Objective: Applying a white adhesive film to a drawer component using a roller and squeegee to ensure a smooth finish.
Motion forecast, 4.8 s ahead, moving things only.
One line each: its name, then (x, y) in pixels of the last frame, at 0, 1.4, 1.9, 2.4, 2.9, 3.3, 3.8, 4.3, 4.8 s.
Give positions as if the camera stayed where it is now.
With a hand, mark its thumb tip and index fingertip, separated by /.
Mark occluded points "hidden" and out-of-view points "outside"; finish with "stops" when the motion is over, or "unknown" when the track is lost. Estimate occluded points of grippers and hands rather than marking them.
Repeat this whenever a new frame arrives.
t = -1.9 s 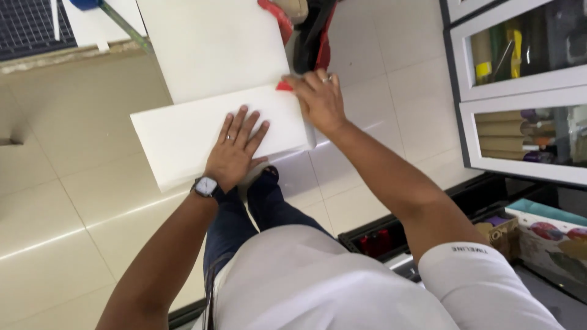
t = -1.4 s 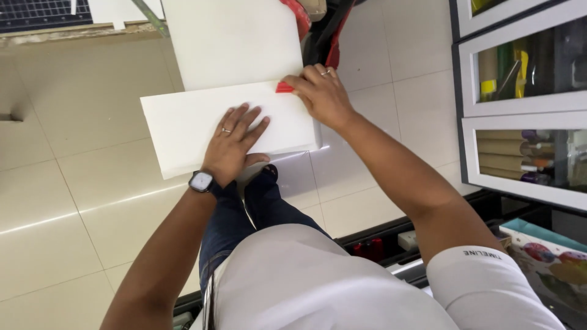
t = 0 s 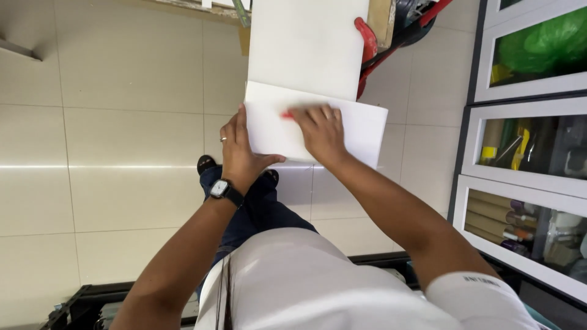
red squeegee: (290, 115) (290, 99) (258, 95) (307, 116) (338, 112) (301, 102) (250, 104) (243, 145) (241, 134)
left hand: (284, 161)/(238, 106) (280, 159)/(240, 108) (279, 161)/(239, 109) (278, 160)/(239, 108) (270, 160)/(239, 106) (260, 156)/(234, 103) (228, 131)/(237, 111) stops
right hand: (297, 121)/(290, 112) (298, 106)/(294, 94) (269, 101)/(262, 90) (314, 127)/(312, 106) (334, 124)/(339, 120) (301, 117)/(309, 97) (260, 113)/(252, 99) (258, 148)/(247, 141) (256, 136)/(243, 130)

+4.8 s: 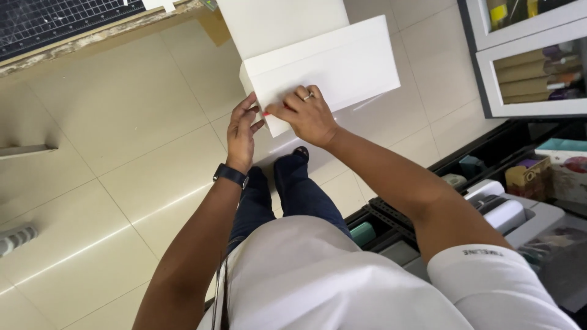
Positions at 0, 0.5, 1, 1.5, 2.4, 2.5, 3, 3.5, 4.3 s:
red squeegee: (267, 114) (337, 81) (381, 77) (305, 107) (282, 115) (274, 120) (335, 66) (363, 42) (377, 74)
left hand: (252, 114)/(254, 96) (290, 125)/(249, 92) (291, 123)/(252, 91) (288, 123)/(250, 93) (290, 127)/(249, 92) (290, 126)/(249, 93) (286, 129)/(247, 95) (289, 127)/(250, 93) (291, 127)/(252, 94)
right hand: (281, 109)/(267, 109) (344, 92)/(341, 82) (377, 87)/(390, 73) (313, 118)/(310, 103) (294, 116)/(282, 109) (286, 116)/(274, 112) (350, 84)/(346, 81) (363, 63)/(373, 39) (378, 86)/(391, 79)

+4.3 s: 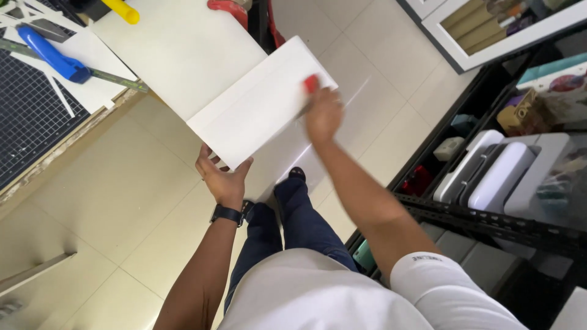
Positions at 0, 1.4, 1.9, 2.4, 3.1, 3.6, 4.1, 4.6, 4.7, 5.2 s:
red squeegee: (312, 85) (301, 104) (279, 77) (295, 114) (253, 87) (291, 102) (283, 79) (285, 99) (246, 146) (276, 121)
white film-covered drawer component: (262, 103) (235, 124) (239, 125) (238, 123) (239, 129) (236, 126) stops
left hand: (250, 160)/(204, 145) (278, 132)/(271, 110) (279, 133)/(272, 111) (279, 130)/(272, 109) (280, 131)/(271, 110) (279, 132)/(262, 112) (277, 135)/(263, 114) (253, 155)/(229, 126) (251, 159)/(225, 124) (245, 161)/(216, 127)
right hand: (317, 95)/(325, 84) (302, 105)/(303, 88) (292, 73)/(281, 64) (311, 95)/(296, 96) (262, 75)/(252, 73) (302, 92)/(293, 91) (289, 76)/(281, 71) (288, 110)/(285, 92) (251, 153)/(239, 132) (281, 130)/(278, 117)

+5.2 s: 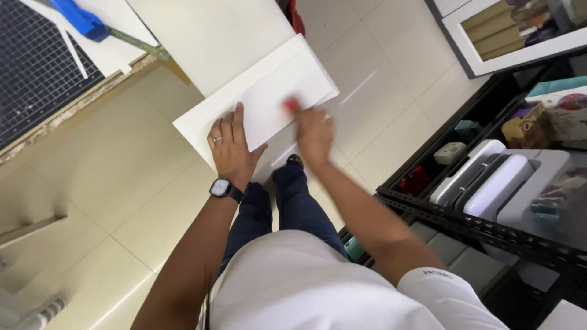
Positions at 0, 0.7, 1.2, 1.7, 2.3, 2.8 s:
red squeegee: (292, 105) (257, 133) (322, 84) (307, 75) (263, 32) (239, 18)
left hand: (261, 144)/(239, 106) (261, 146)/(237, 105) (264, 146)/(247, 110) (306, 109)/(304, 84) (306, 112)/(303, 85) (258, 121)/(235, 115)
right hand: (300, 117)/(299, 103) (274, 146)/(258, 127) (331, 96)/(329, 82) (326, 64)/(320, 56) (280, 21)/outside (306, 70)/(306, 70)

